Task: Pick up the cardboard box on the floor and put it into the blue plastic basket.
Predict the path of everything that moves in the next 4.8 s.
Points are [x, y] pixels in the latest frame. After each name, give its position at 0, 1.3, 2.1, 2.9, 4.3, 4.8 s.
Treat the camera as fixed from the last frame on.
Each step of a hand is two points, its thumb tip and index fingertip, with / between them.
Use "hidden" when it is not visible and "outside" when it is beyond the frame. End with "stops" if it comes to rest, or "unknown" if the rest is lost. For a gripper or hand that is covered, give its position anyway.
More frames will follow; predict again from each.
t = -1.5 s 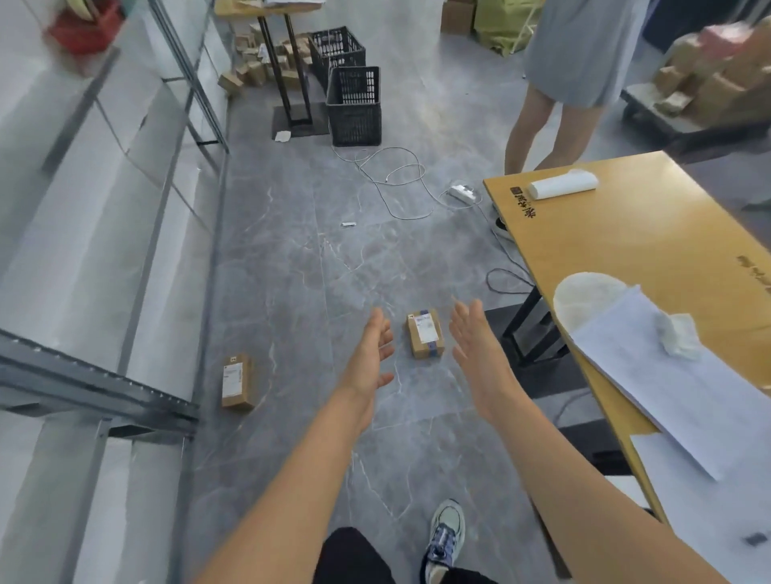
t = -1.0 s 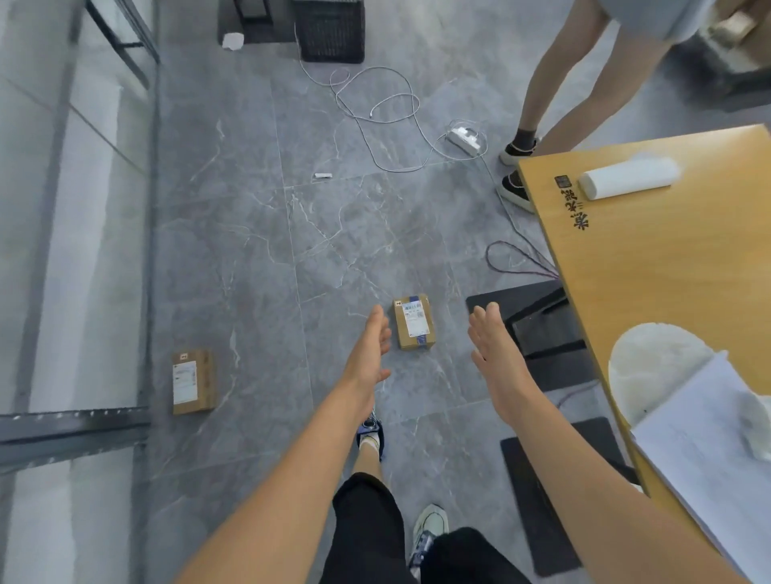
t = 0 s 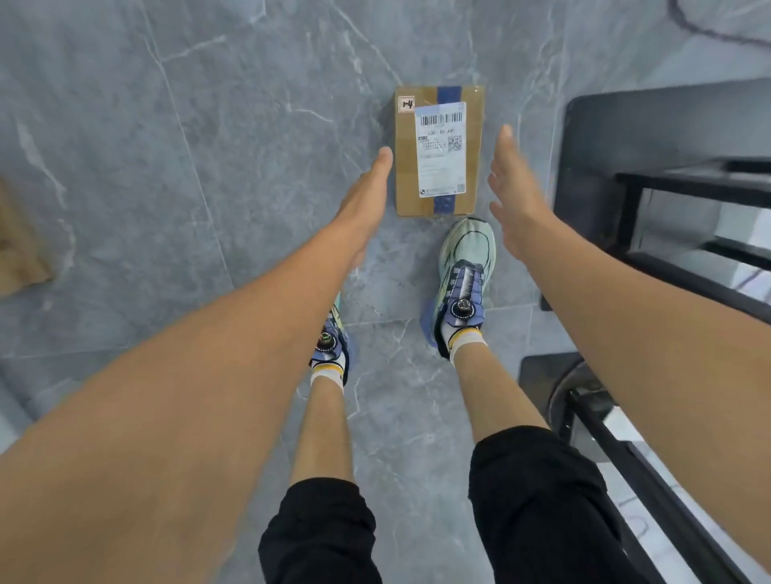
cardboard box with blue tape: [438, 150] hidden hidden hidden hidden outside

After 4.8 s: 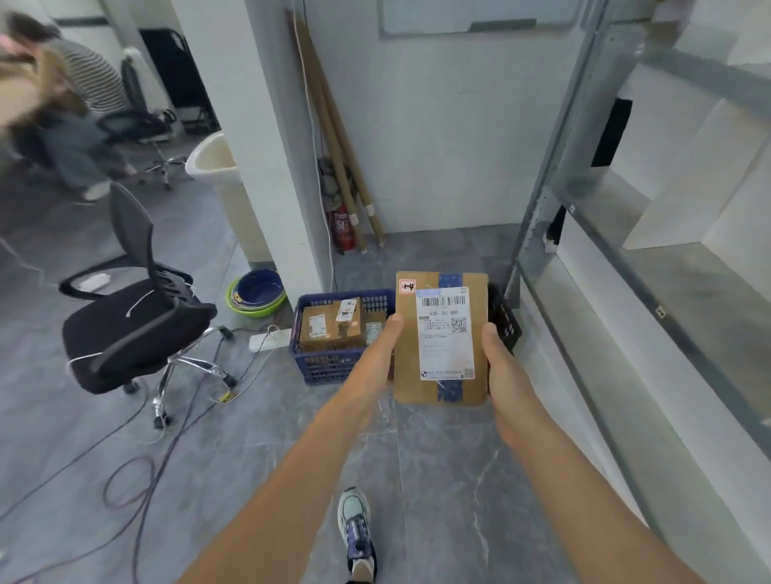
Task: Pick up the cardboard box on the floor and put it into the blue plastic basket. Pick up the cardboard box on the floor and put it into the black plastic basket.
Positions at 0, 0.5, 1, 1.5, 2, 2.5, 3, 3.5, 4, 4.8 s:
cardboard box with blue tape: [441, 337] [372, 276] [370, 255] [376, 276] [374, 299] [373, 307] [375, 306] [375, 294] [375, 294] hidden
left hand: [402, 312]/[416, 317] [346, 264]/[349, 271] [354, 239]/[350, 261] [363, 258]/[363, 276] [369, 291]/[365, 304] [372, 300]/[371, 310] [370, 301]/[370, 312] [371, 230]/[369, 243] [387, 122]/[390, 141] [497, 59]/[519, 79]
right hand: [489, 327]/[463, 327] [403, 271]/[395, 275] [393, 251]/[383, 255] [391, 272]/[384, 278] [386, 297]/[380, 300] [385, 304]/[380, 312] [383, 299]/[385, 310] [391, 229]/[390, 242] [431, 125]/[436, 137] [535, 59]/[567, 80]

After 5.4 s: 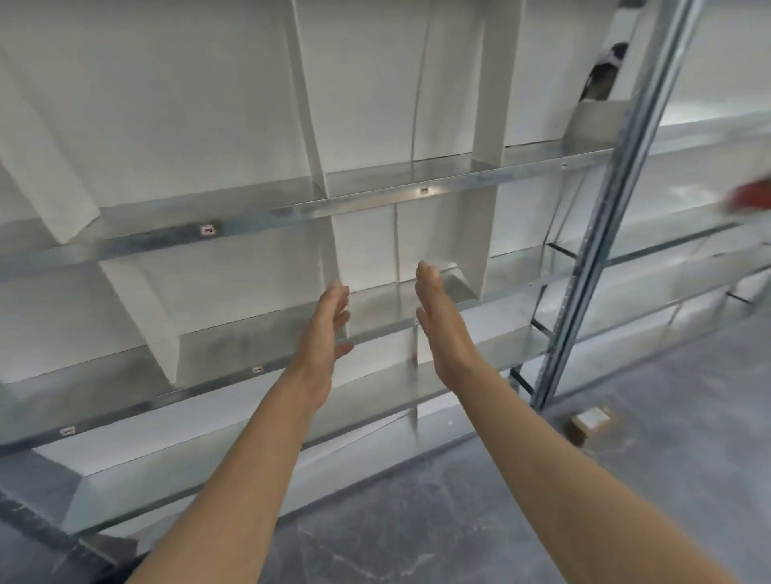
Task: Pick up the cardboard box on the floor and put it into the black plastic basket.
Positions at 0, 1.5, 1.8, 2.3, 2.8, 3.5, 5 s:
narrow cardboard box with white label: [590, 425] [590, 425] [590, 425] [590, 425] [590, 425] [600, 421] [754, 172]
left hand: [337, 280]/[351, 284] [652, 283]/[644, 298] [652, 301]/[641, 315] [645, 338]/[633, 350] [615, 388]/[613, 398] [605, 398]/[613, 412] [741, 151]/[766, 157]
right hand: [427, 265]/[418, 263] [726, 309]/[717, 320] [714, 323]/[703, 343] [696, 358]/[685, 373] [640, 411]/[631, 424] [626, 416]/[610, 410] outside/[760, 163]

